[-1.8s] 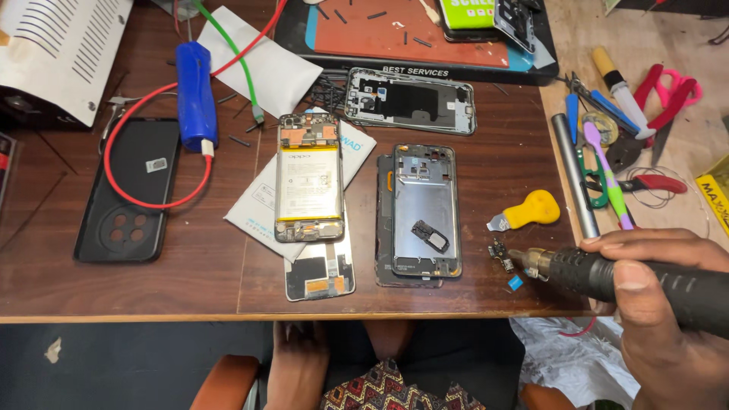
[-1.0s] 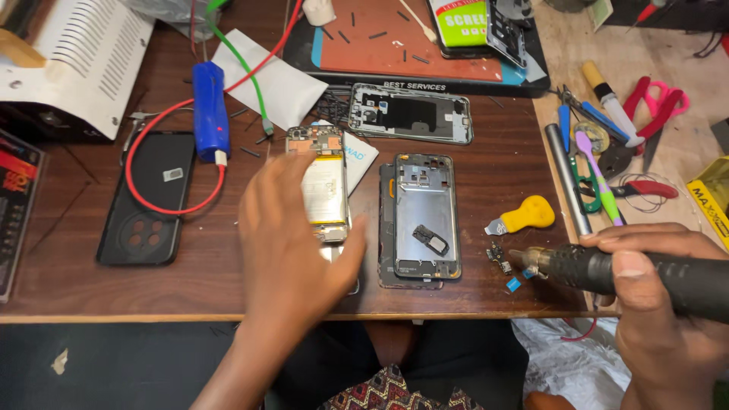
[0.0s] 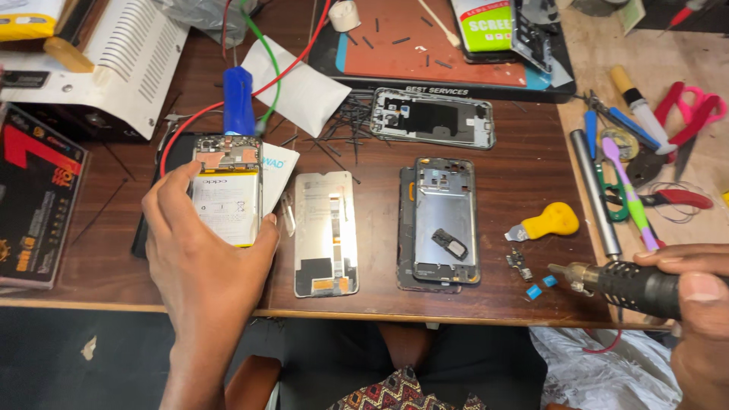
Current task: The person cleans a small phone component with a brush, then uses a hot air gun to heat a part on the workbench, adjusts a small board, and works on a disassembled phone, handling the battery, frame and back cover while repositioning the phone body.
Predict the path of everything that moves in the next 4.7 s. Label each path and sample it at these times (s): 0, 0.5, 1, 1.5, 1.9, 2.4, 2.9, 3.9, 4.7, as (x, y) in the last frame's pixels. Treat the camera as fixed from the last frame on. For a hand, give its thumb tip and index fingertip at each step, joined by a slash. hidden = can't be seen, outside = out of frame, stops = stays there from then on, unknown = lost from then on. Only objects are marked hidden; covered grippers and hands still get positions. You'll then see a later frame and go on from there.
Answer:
black hot air gun: (661, 293) (653, 287) (656, 287) (658, 285) (686, 287) (692, 283) (707, 291) outside (727, 311)
white envelope with teal lettering: (271, 180) (272, 180) (265, 194) stops
silver phone display panel with flex cable: (326, 233) (326, 233) (354, 265) (334, 265) (325, 259) (316, 259) stops
left hand: (267, 221)/(193, 165) (270, 216)/(209, 174) (352, 325)/(362, 292) (350, 342)/(351, 299) (358, 340)/(344, 295) (329, 325)/(312, 308) (474, 336)/(479, 310) (500, 285)/(489, 267) (492, 284)/(482, 271)
right hand: (697, 287)/(671, 283) (707, 283)/(679, 279) (686, 296)/(682, 266) (677, 274)/(658, 270) (618, 252)/(617, 257) (623, 256)/(621, 256) (625, 259)/(620, 257) (645, 285)/(639, 279) (629, 271)/(624, 267)

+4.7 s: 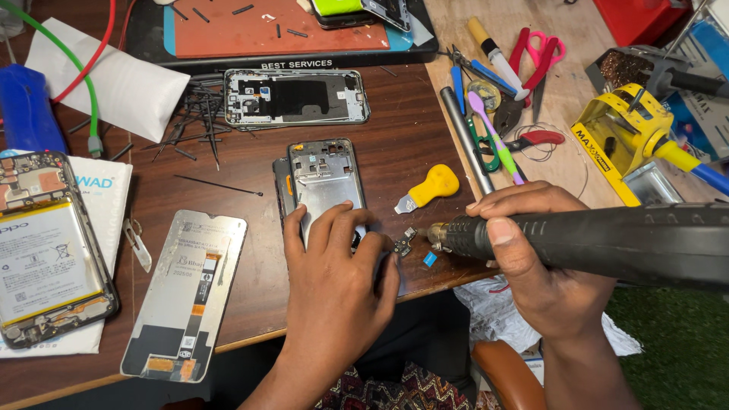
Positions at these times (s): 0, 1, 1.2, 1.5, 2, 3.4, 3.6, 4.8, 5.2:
black hot air gun: (575, 241) (549, 252) (549, 250) (520, 247) (515, 216) (556, 226) (553, 232) (553, 235) (551, 248)
left hand: (390, 261)/(378, 250) (336, 256)/(355, 242) (335, 259)/(355, 245) (345, 260)/(358, 240) (344, 257)/(362, 240) (342, 260)/(359, 246) stops
right hand: (496, 223)/(494, 219) (467, 237)/(468, 233) (470, 235)/(469, 231) (473, 231)/(469, 229) (512, 192)/(506, 196) (510, 209)/(507, 206) (493, 217)/(489, 211) (488, 220)/(487, 220) (484, 235)/(481, 231)

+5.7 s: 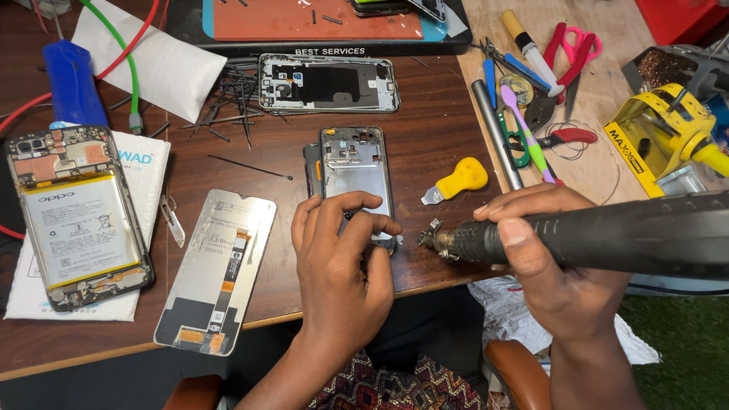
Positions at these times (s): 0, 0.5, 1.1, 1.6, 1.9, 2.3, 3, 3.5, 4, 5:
black hot air gun: (579, 239) (599, 216) (608, 219) (615, 233) (610, 232) (604, 221) (615, 226) (598, 226) (587, 220) (580, 241)
left hand: (368, 248)/(388, 235) (391, 255)/(406, 236) (425, 250)/(408, 238) (415, 250)/(413, 234) (420, 250)/(414, 236) (417, 253)/(402, 235) (418, 256)/(407, 234) (355, 251)/(369, 238) (343, 251)/(357, 237) (344, 254)/(362, 242)
right hand: (508, 225)/(505, 221) (533, 197)/(529, 195) (542, 201)/(538, 198) (553, 212)/(543, 210) (551, 212)/(544, 208) (536, 204)/(532, 198) (539, 209)/(535, 211) (519, 215)/(515, 215) (510, 207)/(507, 208) (503, 229)/(498, 226)

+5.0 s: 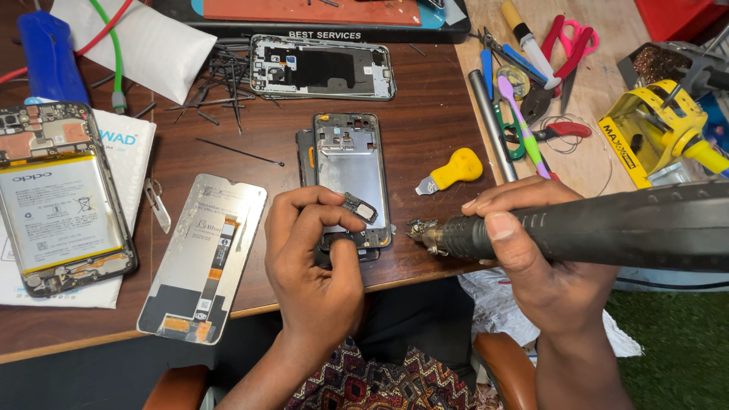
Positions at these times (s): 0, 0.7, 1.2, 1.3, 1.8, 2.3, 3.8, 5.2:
black hot air gun: (572, 230) (603, 218) (603, 221) (598, 218) (579, 225) (578, 213) (590, 212) (605, 231)
left hand: (334, 241)/(352, 230) (335, 241)/(355, 232) (335, 242)/(355, 233) (334, 242)/(354, 233) (334, 240)/(354, 234) (337, 239)/(357, 235) (335, 243)/(355, 236) (419, 254)/(409, 224)
right hand: (495, 218)/(491, 215) (533, 198)/(528, 201) (536, 201)/(530, 204) (532, 200)/(527, 203) (508, 210)/(503, 213) (502, 199)/(500, 196) (523, 192)/(520, 193) (540, 212)/(537, 205)

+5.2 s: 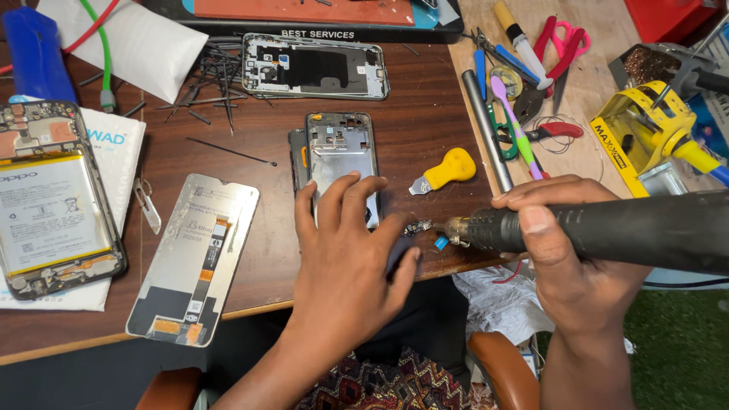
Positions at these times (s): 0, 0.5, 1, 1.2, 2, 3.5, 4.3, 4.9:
black hot air gun: (592, 230) (605, 242) (602, 243) (602, 244) (581, 222) (588, 239) outside hidden
left hand: (411, 253)/(401, 223) (404, 238)/(395, 230) (405, 245)/(402, 230) (408, 242)/(399, 234) (361, 237)/(374, 207) (359, 239)/(376, 212) (610, 283)/(603, 246) unknown
right hand: (530, 211)/(527, 204) (543, 218)/(535, 214) (545, 219)/(537, 216) (541, 221)/(534, 221) (512, 203)/(508, 196) (513, 219)/(507, 219) outside outside

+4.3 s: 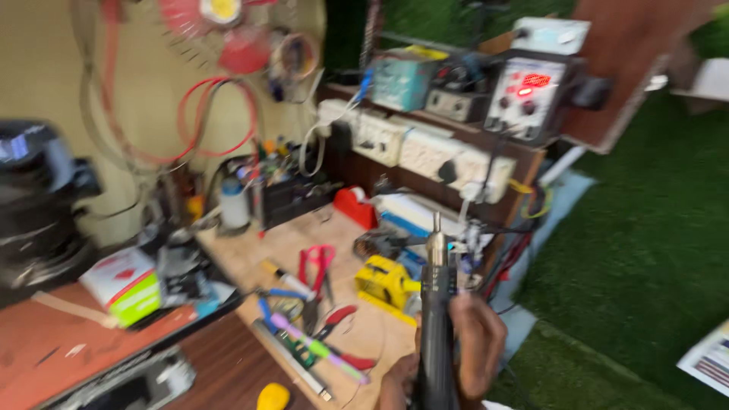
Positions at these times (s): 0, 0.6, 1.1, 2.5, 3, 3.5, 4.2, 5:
black hot air gun: (437, 319) (630, 74) (603, 91) (591, 115) hidden hidden hidden hidden
left hand: (436, 384)/(416, 359) (629, 129)/(593, 95) (623, 115)/(595, 83) (606, 187)/(565, 132) outside outside outside outside
right hand: (404, 328)/(435, 310) (592, 285)/(595, 276) (602, 105)/(603, 50) (621, 96)/(612, 49) (427, 399)/(413, 379) outside outside outside

